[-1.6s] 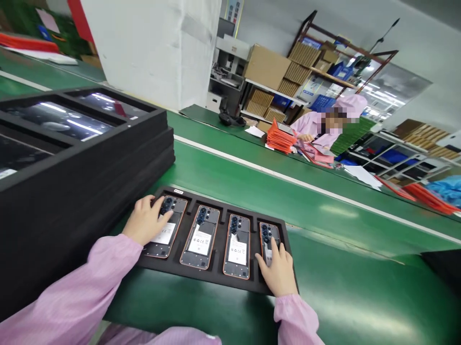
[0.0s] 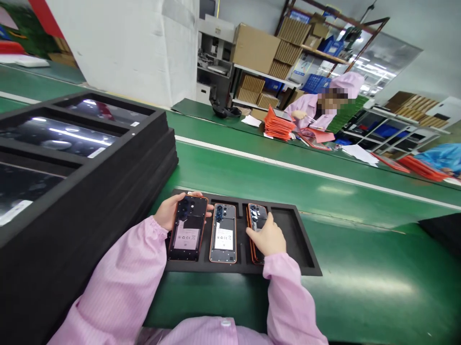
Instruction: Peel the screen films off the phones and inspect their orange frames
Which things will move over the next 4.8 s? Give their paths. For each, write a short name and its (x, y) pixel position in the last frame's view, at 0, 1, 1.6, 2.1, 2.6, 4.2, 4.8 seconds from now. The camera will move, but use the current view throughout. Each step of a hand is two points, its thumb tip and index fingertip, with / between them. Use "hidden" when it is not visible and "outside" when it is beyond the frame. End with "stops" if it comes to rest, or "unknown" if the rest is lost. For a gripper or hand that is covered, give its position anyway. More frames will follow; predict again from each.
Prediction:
orange-framed phone: (189, 226) (189, 221) (223, 216) (223, 226) (214, 235) (231, 245) (226, 244)
orange-framed phone: (224, 233) (216, 218) (230, 213) (227, 228) (221, 232) (237, 245) (232, 243)
orange-framed phone: (253, 240) (227, 206) (242, 199) (236, 222) (227, 234) (238, 245) (239, 247)
orange-framed phone: (259, 228) (229, 201) (247, 196) (240, 223) (233, 232) (246, 245) (243, 244)
left hand: (187, 192)/(204, 194) (190, 191)/(210, 183) (245, 183)/(242, 181) (234, 194)/(231, 193) (226, 193)/(227, 199) (241, 276)/(255, 233) (240, 282)/(232, 206)
right hand: (250, 230)/(271, 215) (212, 209)/(232, 190) unknown

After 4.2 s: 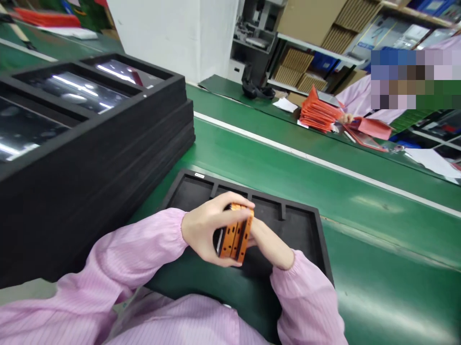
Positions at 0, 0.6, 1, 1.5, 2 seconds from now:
left hand: (235, 271)/(258, 227) (232, 277)/(237, 190) (232, 281)/(241, 201) (230, 285)/(242, 199) (228, 293)/(242, 205)

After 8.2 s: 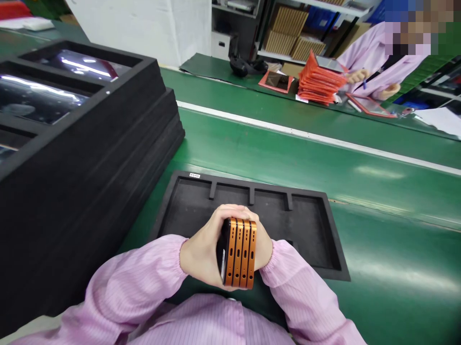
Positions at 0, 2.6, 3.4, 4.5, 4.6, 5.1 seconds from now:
orange-framed phone: (228, 251) (230, 258) (229, 246) (223, 249) (222, 250) (216, 221)
orange-framed phone: (238, 253) (239, 259) (237, 247) (229, 247) (229, 249) (224, 222)
orange-framed phone: (245, 254) (247, 260) (244, 247) (235, 247) (236, 248) (232, 224)
orange-framed phone: (251, 255) (253, 261) (251, 249) (242, 246) (243, 246) (240, 226)
left hand: (247, 307)/(248, 220) (250, 301)/(251, 224) (248, 288)/(253, 221) (222, 207)/(220, 197) (224, 208)/(223, 197) (231, 190)/(236, 170)

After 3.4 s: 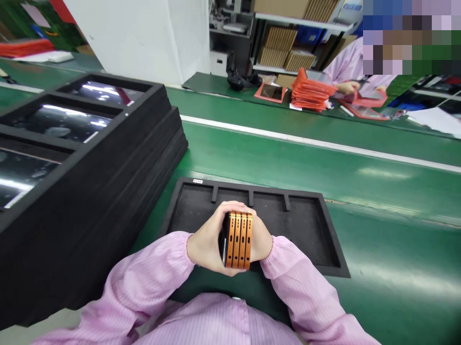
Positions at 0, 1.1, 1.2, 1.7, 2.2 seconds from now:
orange-framed phone: (229, 240) (225, 247) (225, 247) (218, 220) (216, 223)
orange-framed phone: (236, 241) (231, 245) (231, 246) (225, 221) (223, 223)
orange-framed phone: (243, 241) (237, 245) (237, 244) (232, 222) (231, 224)
orange-framed phone: (249, 241) (243, 243) (244, 243) (240, 224) (238, 224)
left hand: (247, 275)/(248, 214) (223, 207)/(221, 199) (225, 208)/(223, 199) (230, 190)/(234, 173) (217, 198)/(230, 184)

